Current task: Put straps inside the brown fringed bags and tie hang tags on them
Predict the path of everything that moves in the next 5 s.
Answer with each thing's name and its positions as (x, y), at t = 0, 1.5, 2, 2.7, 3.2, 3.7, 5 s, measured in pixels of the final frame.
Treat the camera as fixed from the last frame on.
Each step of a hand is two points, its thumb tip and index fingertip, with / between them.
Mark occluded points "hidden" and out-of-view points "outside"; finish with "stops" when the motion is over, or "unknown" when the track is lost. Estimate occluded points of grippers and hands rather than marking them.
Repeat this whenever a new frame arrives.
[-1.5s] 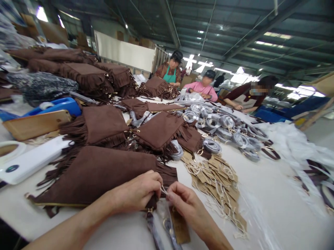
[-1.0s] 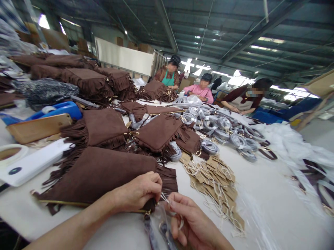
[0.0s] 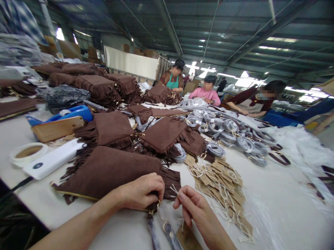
brown fringed bag: (115, 172) (113, 173) (113, 173) (113, 174) (113, 174) (113, 174) (109, 175)
left hand: (156, 199)/(160, 204) (155, 197)/(158, 201) (155, 196)/(158, 201) (155, 196)/(158, 201) (155, 196)/(158, 202) (150, 199)/(155, 203) (163, 191)/(163, 188)
right hand: (177, 192)/(177, 205) (165, 200)/(164, 204) (165, 198)/(163, 202) (166, 197)/(164, 204) (166, 199)/(164, 206) (164, 200)/(161, 206) (161, 189)/(162, 197)

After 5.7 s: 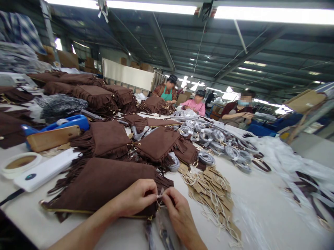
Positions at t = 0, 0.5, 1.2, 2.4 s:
brown fringed bag: (109, 184) (105, 184) (105, 184) (98, 185)
kraft paper hang tag with string: hidden (171, 225) (168, 193) (145, 201)
left hand: (156, 199)/(154, 202) (155, 188)/(151, 187) (158, 195)/(163, 187) (141, 201)/(149, 192)
right hand: (163, 194)/(164, 204) (167, 212)/(168, 211) (172, 201)/(166, 185) (155, 218)/(151, 199)

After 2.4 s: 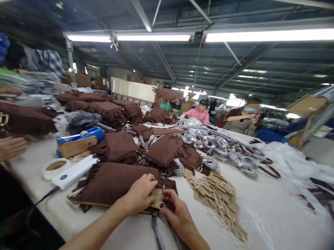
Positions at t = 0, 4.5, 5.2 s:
brown fringed bag: (117, 183) (115, 144) (115, 144)
brown fringed bag: (120, 147) (134, 194) (156, 139)
kraft paper hang tag with string: (155, 199) (122, 150) (122, 150)
left hand: (152, 198)/(158, 191) (112, 204)/(127, 199) (134, 134)/(146, 133)
right hand: (164, 213)/(160, 196) (174, 173)/(171, 177) (193, 175)/(181, 158)

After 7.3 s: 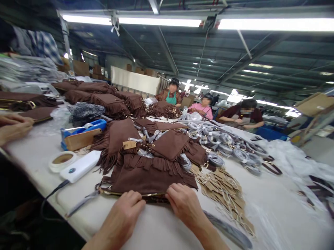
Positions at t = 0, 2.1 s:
right hand: (168, 193)/(169, 198) (262, 214)/(271, 227)

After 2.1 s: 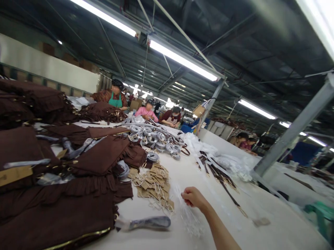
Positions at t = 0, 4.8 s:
coiled strap in plastic wrap: (123, 169) (112, 161)

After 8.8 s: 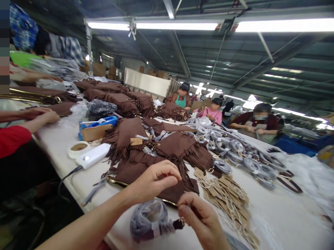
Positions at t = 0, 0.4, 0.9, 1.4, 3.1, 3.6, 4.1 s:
brown fringed bag: (146, 177) (154, 177) (158, 178) (155, 173) (148, 172) (148, 172) (151, 173)
coiled strap in plastic wrap: (150, 221) (162, 222) (160, 226) stops
thin clear plastic fastener: (178, 206) (192, 208) hidden hidden hidden hidden (184, 187)
left hand: (176, 186)/(180, 184) (151, 177)/(149, 183) (160, 179)/(158, 183) (168, 186)/(176, 189) unknown
right hand: (182, 205)/(180, 213) (193, 205)/(192, 216) (176, 202)/(175, 208) (180, 195)/(180, 203) (183, 192)/(180, 194) (182, 189)/(178, 191) (183, 183)/(181, 184)

